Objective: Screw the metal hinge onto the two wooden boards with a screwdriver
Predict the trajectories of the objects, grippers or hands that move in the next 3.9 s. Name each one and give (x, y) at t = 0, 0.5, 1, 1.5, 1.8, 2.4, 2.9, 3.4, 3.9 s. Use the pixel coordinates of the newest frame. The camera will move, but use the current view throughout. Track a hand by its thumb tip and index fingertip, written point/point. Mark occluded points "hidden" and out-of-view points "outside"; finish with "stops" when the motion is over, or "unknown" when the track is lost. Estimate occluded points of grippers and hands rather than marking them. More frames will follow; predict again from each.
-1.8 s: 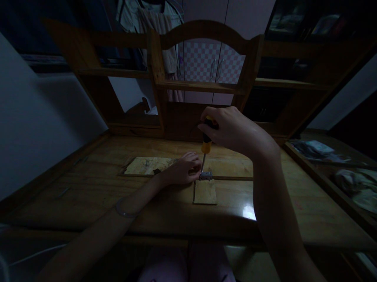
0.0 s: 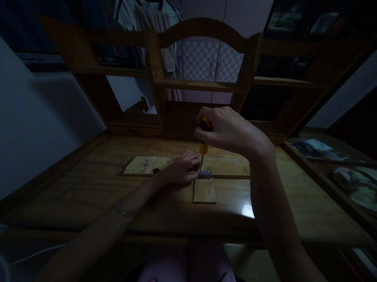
left hand: (200, 171)/(198, 171) (201, 172)/(198, 171) (199, 172)/(198, 171) (200, 172)/(198, 171) (200, 172)/(197, 171) (201, 172)/(198, 171) (199, 172)/(198, 172) (195, 158)/(195, 158) (197, 176)/(201, 159)

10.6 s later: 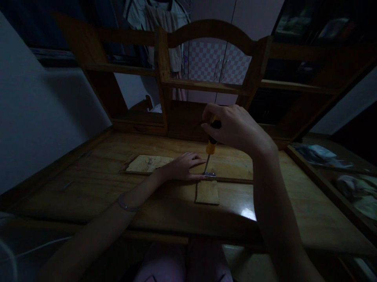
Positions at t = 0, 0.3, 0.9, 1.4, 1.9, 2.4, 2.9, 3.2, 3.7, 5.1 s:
left hand: (204, 179)/(208, 163) (204, 179)/(208, 162) (204, 179)/(209, 162) (205, 177)/(208, 163) (205, 178)/(207, 165) (205, 177)/(206, 169) (206, 177)/(207, 169) (206, 178)/(206, 169) (206, 178)/(206, 169) (203, 170)/(205, 169)

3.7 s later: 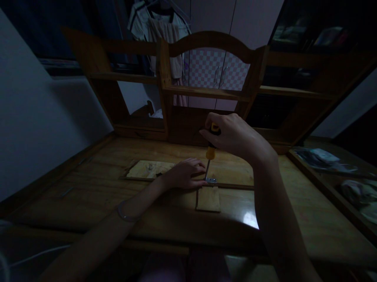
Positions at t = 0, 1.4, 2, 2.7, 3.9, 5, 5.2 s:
left hand: (207, 184)/(206, 175) (204, 176)/(206, 175) (201, 170)/(201, 173) (201, 170)/(196, 174) (198, 166)/(195, 170) (195, 165)/(199, 167) (196, 164)/(199, 167)

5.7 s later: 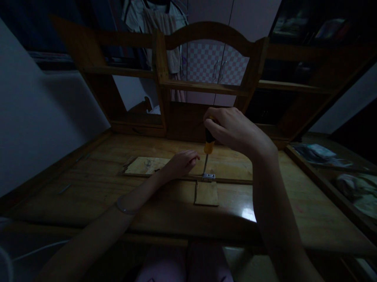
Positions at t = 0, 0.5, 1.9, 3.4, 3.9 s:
left hand: (194, 160)/(199, 161) (195, 160)/(200, 161) (205, 182)/(201, 170) stops
right hand: (208, 121)/(206, 127) (204, 121)/(208, 124) (205, 130)/(206, 127) stops

